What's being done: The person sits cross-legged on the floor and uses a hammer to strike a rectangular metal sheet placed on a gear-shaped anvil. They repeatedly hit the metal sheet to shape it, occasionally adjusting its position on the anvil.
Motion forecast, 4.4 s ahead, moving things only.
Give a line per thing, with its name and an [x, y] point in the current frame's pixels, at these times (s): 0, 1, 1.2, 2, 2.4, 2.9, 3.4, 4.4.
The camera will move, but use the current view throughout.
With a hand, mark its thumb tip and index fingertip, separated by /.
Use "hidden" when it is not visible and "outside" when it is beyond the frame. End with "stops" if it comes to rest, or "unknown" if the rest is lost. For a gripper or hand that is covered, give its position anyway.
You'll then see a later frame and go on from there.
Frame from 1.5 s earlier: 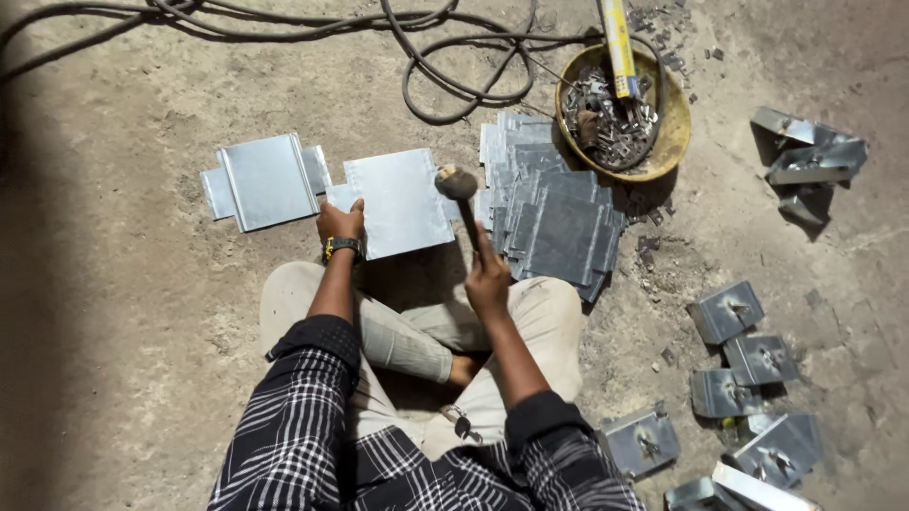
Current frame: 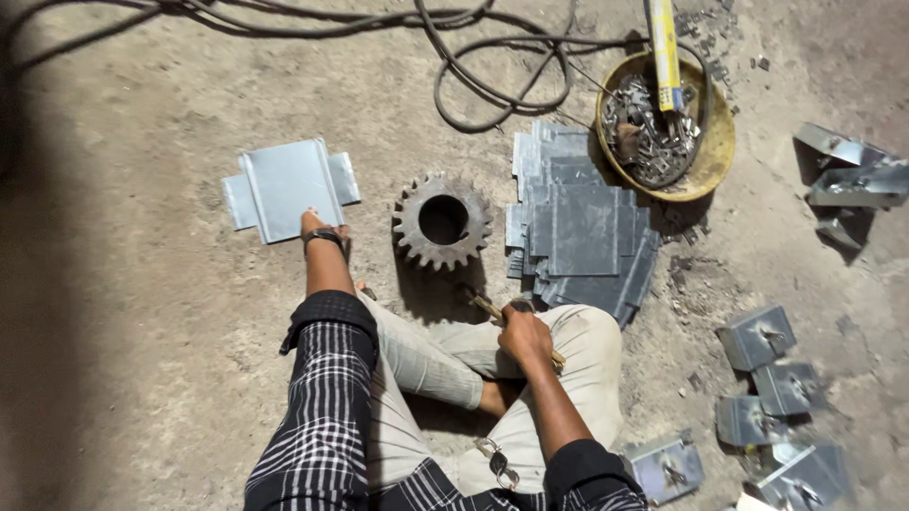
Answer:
hammer with wooden handle: [490, 308] [499, 314] [503, 318] [491, 299] [596, 249] [650, 205] [773, 186] [666, 270]
galvanized metal sheet with side tabs: [291, 189] [321, 161] [338, 165] [407, 232] [434, 257] [441, 250] stops
left hand: [309, 203]/[321, 217] [324, 174]/[262, 184] [317, 178]/[277, 193] [354, 231]/[340, 219] [389, 243]/[373, 233] [415, 251]/[373, 238] [412, 250]/[375, 239] [412, 244]/[375, 237]
right hand: [510, 329]/[506, 318] [515, 337]/[515, 321] [514, 337]/[518, 322] [500, 317]/[506, 316] [585, 303]/[586, 291] [590, 247]/[577, 236] [670, 257]/[636, 246] [563, 285]/[568, 269]

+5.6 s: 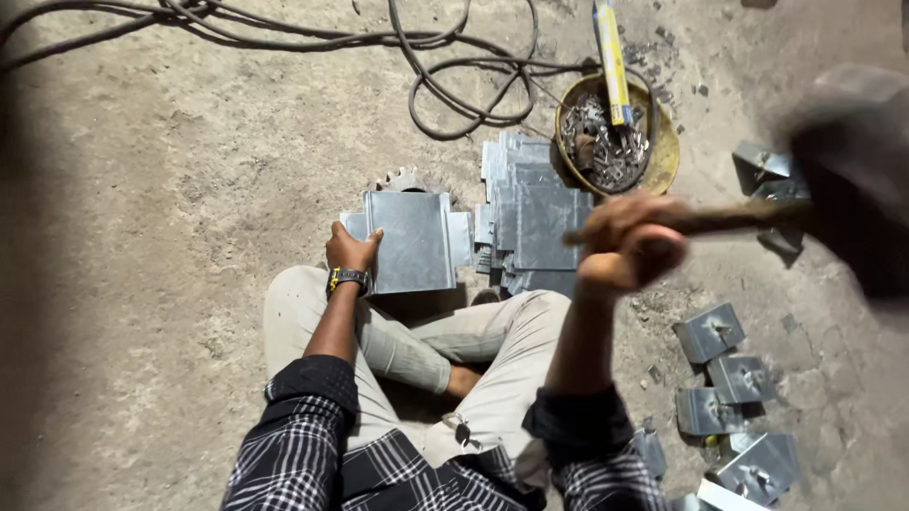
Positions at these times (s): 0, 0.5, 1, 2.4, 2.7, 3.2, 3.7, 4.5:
hammer with wooden handle: [781, 213] [529, 157] [467, 232] [493, 195] [665, 288] [657, 212] [539, 186] [728, 284]
galvanized metal sheet with side tabs: [408, 241] [408, 234] [412, 238] [406, 214] [405, 209] [403, 200] stops
left hand: [380, 234]/[345, 234] [381, 227]/[346, 226] [385, 227]/[350, 227] [377, 204]/[343, 204] [376, 201]/[342, 203] [377, 193]/[341, 194] [376, 186]/[340, 187] [370, 185]/[335, 187]
right hand: [641, 236]/[625, 233] [513, 220]/[505, 226] [485, 247]/[479, 259] [486, 242]/[481, 257] [560, 264]/[546, 252] [568, 253]/[556, 254] [520, 245]/[509, 260] [593, 290]/[573, 276]

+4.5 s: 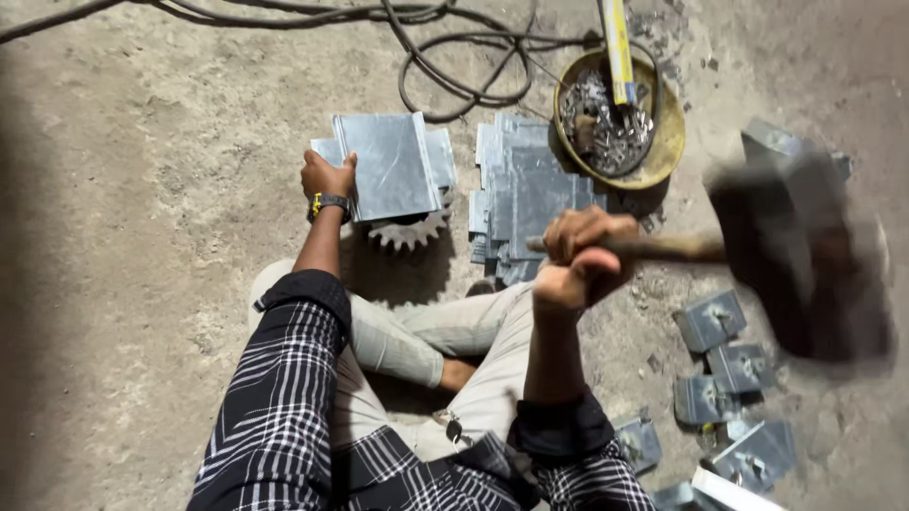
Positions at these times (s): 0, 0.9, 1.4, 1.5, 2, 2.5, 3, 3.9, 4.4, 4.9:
hammer with wooden handle: [731, 253] [449, 207] [462, 218] [461, 197] [452, 197] [451, 196] [453, 191] [482, 179] [496, 170] [467, 157]
galvanized metal sheet with side tabs: [385, 166] [382, 156] [383, 161] [378, 154] [379, 159] [383, 164] [387, 173] [392, 194] [392, 201] [395, 206]
left hand: [354, 151]/[317, 155] [351, 149]/[316, 154] [350, 151]/[315, 156] [348, 149]/[313, 154] [348, 152]/[312, 155] [351, 155]/[316, 158] [356, 160]/[321, 162] [363, 186]/[325, 187] [362, 192]/[325, 193] [363, 199]/[326, 202]
right hand: [587, 262]/[566, 246] [460, 239]/[461, 245] [463, 247]/[466, 258] [469, 245]/[466, 258] [463, 237]/[460, 250] [463, 234]/[462, 246] [468, 234]/[465, 245] [478, 226]/[470, 223] [487, 223]/[484, 214] [470, 207]/[465, 208]

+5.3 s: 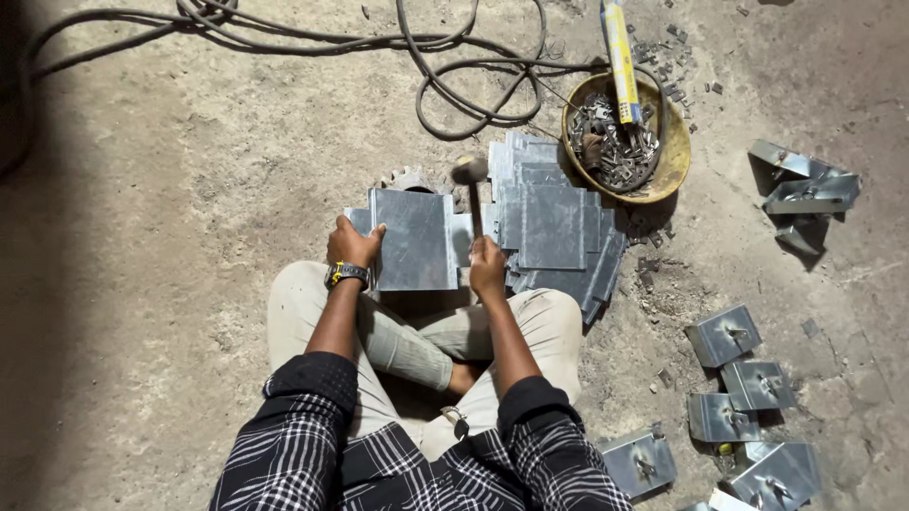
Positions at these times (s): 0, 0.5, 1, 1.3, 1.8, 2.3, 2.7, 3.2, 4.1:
hammer with wooden handle: [473, 194] [483, 196] [473, 198] [505, 205] [492, 214] [502, 221] [526, 216] [489, 228] [474, 209]
galvanized metal sheet with side tabs: [412, 238] [393, 212] [393, 209] [391, 206] [391, 202] [391, 201] [389, 195] [387, 191] [389, 207]
left hand: [382, 227]/[348, 226] [365, 197]/[326, 195] [366, 195]/[326, 192] [365, 190]/[325, 188] [364, 186]/[324, 183] [366, 184]/[326, 183] [363, 180]/[325, 178] [360, 177]/[321, 175] [363, 193]/[324, 191]
right hand: [477, 235]/[472, 247] [483, 236]/[482, 239] [475, 235]/[476, 246] [491, 246]/[487, 251] [486, 255]/[487, 249] [492, 259]/[489, 262] [503, 259]/[496, 263] [484, 273]/[482, 271] [478, 255]/[485, 236]

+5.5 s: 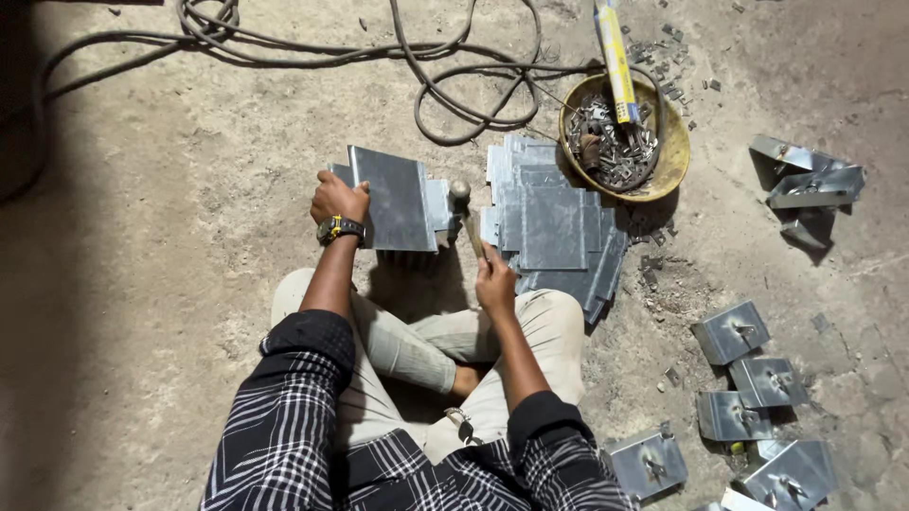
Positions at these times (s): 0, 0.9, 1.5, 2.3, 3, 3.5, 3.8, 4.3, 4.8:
hammer with wooden handle: [467, 219] [489, 188] [501, 203] [515, 206] [538, 155] [648, 100] [457, 206] [600, 178] [566, 124]
galvanized metal sheet with side tabs: [391, 200] [386, 209] [412, 220] [411, 225] [416, 244] [419, 246] [415, 242] stops
left hand: [366, 184]/[327, 182] [361, 197]/[321, 195] [432, 287]/[411, 281] [379, 239]/[353, 237] [375, 250]/[353, 242] [376, 245]/[353, 238] [374, 242]/[352, 235] stops
right hand: [483, 259]/[484, 237] [495, 254]/[496, 235] [509, 254]/[510, 240] [516, 254]/[519, 242] [517, 206]/[529, 196] [570, 190]/[580, 180] [476, 233]/[472, 216] [525, 218]/[534, 205] [538, 218]/[548, 204]

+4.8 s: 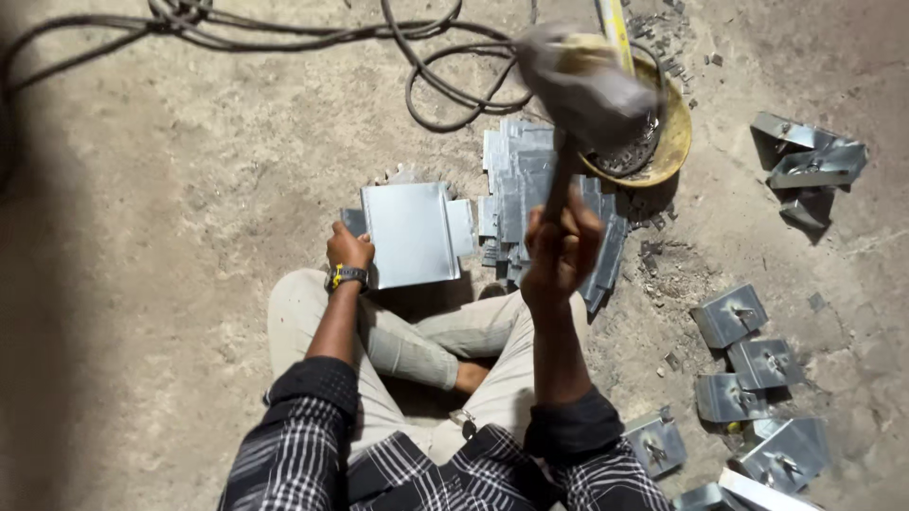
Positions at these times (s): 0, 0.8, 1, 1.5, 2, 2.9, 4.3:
hammer with wooden handle: [572, 135] [603, 203] [446, 211] [668, 199] [729, 112] [795, 208] [778, 248]
galvanized metal sheet with side tabs: [408, 234] [404, 231] [403, 226] [408, 218] [406, 216] [407, 208] [407, 200]
left hand: [364, 237]/[342, 232] [360, 233]/[339, 229] [361, 229]/[341, 224] [363, 223]/[343, 218] [362, 217]/[343, 211] [365, 210]/[345, 206] [363, 202]/[343, 197]
right hand: [541, 233]/[551, 218] [528, 238]/[538, 220] [469, 244]/[468, 225] [551, 239]/[542, 228] [621, 223]/[611, 235] [620, 233]/[593, 205] [648, 245]/[633, 230]

